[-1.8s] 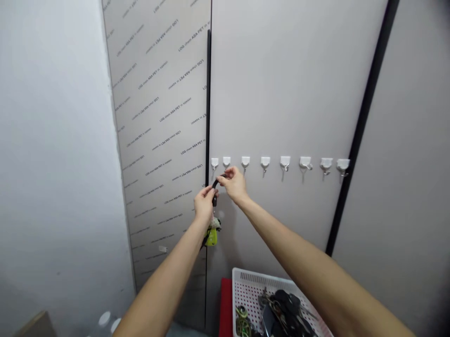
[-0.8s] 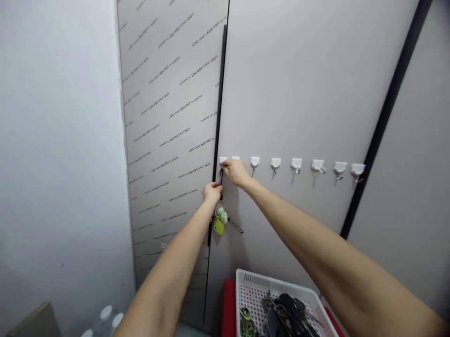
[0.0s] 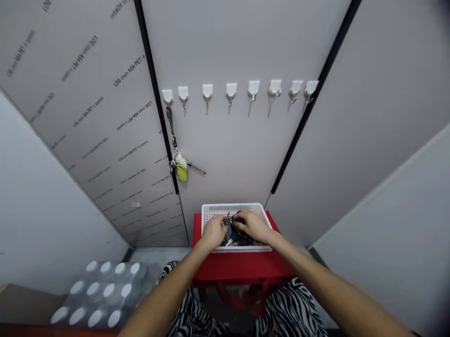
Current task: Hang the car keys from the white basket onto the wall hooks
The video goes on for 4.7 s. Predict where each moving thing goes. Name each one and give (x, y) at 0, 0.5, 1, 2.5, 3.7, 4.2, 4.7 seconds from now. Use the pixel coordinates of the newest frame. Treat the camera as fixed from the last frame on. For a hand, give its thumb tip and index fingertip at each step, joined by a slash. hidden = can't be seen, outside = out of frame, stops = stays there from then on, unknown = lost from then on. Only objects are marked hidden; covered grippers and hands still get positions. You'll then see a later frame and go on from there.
keychain with brown-black strap and metal tools: (229, 227) (228, 227) (227, 227) (222, 201) (191, 141) (189, 144) (189, 144)
left hand: (226, 227)/(230, 221) (225, 223)/(228, 216) (223, 215)/(220, 210) (220, 194)/(222, 189) (187, 137)/(189, 130) (200, 180)/(201, 174) unknown
right hand: (237, 224)/(233, 222) (237, 225)/(231, 219) (241, 223)/(237, 223) (217, 183)/(218, 185) (188, 125)/(188, 124) unknown

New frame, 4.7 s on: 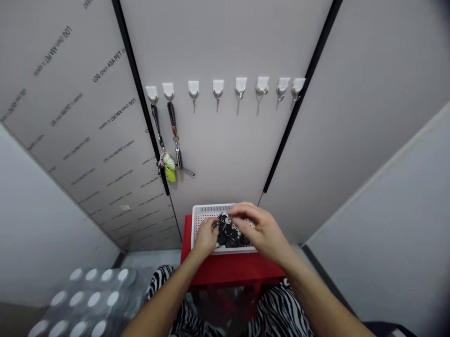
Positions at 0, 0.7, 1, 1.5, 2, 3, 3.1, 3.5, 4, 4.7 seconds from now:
small black car key bunch: hidden hidden (231, 229) (220, 222) (204, 150) (196, 122) stops
right hand: (241, 230)/(232, 226) (233, 234)/(230, 237) (236, 222)/(236, 225) (222, 211)/(222, 215) (202, 133)/(202, 138) (219, 190)/(215, 189) (224, 212)/(219, 212) (224, 226)/(220, 225) (224, 225)/(219, 221) (224, 215)/(222, 219)

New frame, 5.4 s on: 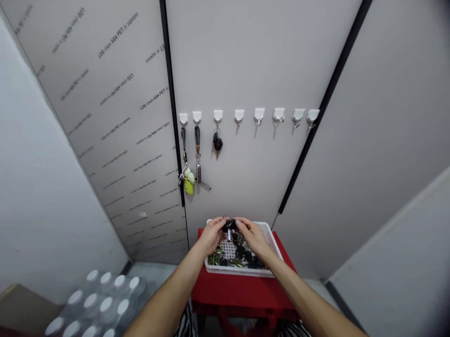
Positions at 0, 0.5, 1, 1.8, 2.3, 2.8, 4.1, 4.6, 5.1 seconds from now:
black keys with long silver clasp: (230, 227) (222, 217) (232, 214) (241, 147) (236, 153) stops
key bunch with round black fobs: hidden hidden hidden hidden hidden hidden (245, 237) (248, 201) (258, 131)
left hand: (227, 220)/(229, 220) (223, 210)/(223, 208) (229, 210)/(229, 206) (242, 129)/(244, 134) (234, 155)/(234, 152) (230, 240)/(235, 236) (234, 241)/(238, 234) (250, 202)/(248, 196) (257, 136)/(255, 131)
right hand: (236, 222)/(230, 221) (233, 221)/(230, 216) (234, 203)/(234, 208) (241, 125)/(243, 128) (240, 138)/(241, 139) (249, 244)/(245, 242) (250, 227)/(251, 233) (252, 190)/(253, 195) (267, 119)/(264, 122)

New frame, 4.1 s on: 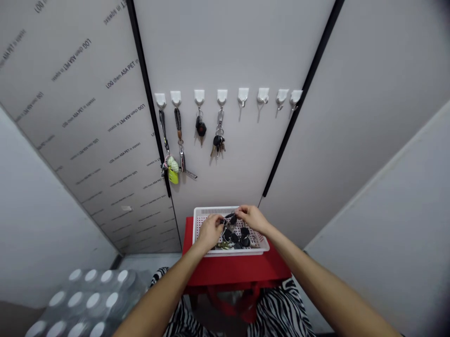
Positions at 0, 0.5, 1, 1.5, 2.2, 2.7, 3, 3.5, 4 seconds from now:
key bunch with round black fobs: (231, 221) (233, 186) (243, 112) (240, 123) stops
bunch of black and silver keys: hidden hidden hidden hidden hidden (227, 231) (227, 225) (232, 218) (227, 220)
left hand: (221, 226)/(225, 220) (235, 187)/(233, 181) (240, 119)/(239, 113) (235, 135)/(233, 128) (215, 227)/(221, 221) (217, 230)/(222, 224) (215, 229)/(220, 225) (230, 223)/(234, 218) (229, 218)/(227, 218)
right hand: (236, 211)/(236, 217) (236, 175)/(237, 180) (250, 99)/(247, 103) (250, 111)/(245, 110) (229, 227)/(226, 226) (231, 240)/(228, 229) (234, 229)/(232, 225) (235, 215)/(232, 215) (237, 222)/(234, 221)

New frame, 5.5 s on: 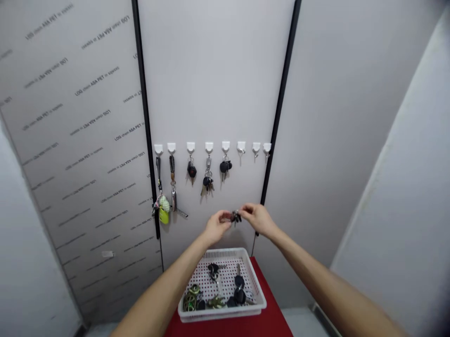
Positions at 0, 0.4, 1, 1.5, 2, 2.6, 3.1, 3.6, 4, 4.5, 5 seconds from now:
bunch of black and silver keys: (236, 217) (245, 158) (243, 161) (241, 165) stops
black key with silver clip: (214, 271) (214, 271) (214, 271) (214, 271) (214, 271) (212, 275) (217, 262) (242, 215) (258, 168) (253, 172) (253, 171)
left hand: (230, 224)/(232, 216) (243, 171)/(246, 159) (242, 170)/(242, 161) (227, 217)/(229, 207) (206, 275)/(214, 263) (205, 271)/(212, 268) (211, 264)/(216, 259) (238, 220)/(240, 213) (258, 179)/(259, 168) (251, 198)/(253, 187) (230, 279)/(234, 274)
right hand: (238, 211)/(239, 216) (248, 151)/(250, 154) (244, 155)/(245, 156) (245, 199)/(240, 195) (229, 279)/(225, 280) (212, 285)/(213, 282) (222, 255)/(221, 260) (243, 202)/(244, 206) (261, 155)/(262, 157) (260, 158)/(258, 161) (249, 287)/(246, 285)

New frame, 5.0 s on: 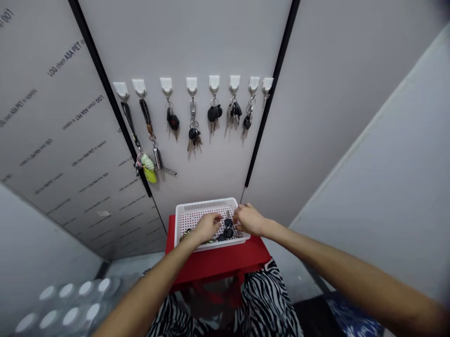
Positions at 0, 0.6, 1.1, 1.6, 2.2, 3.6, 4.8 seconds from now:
black keys with silver carabiner: (228, 228) (227, 225) (214, 207) (230, 186) (277, 117) (260, 111) (260, 111)
left hand: (221, 223)/(225, 219) (225, 224)/(225, 224) (210, 201)/(213, 202) (233, 185)/(232, 178) (270, 140)/(269, 131) (195, 187)/(194, 183) (150, 144)/(132, 126)
right hand: (237, 228)/(235, 226) (233, 234)/(232, 229) (224, 208)/(220, 208) (237, 179)/(237, 180) (275, 100)/(274, 99) (234, 166)/(232, 164) (190, 134)/(193, 119)

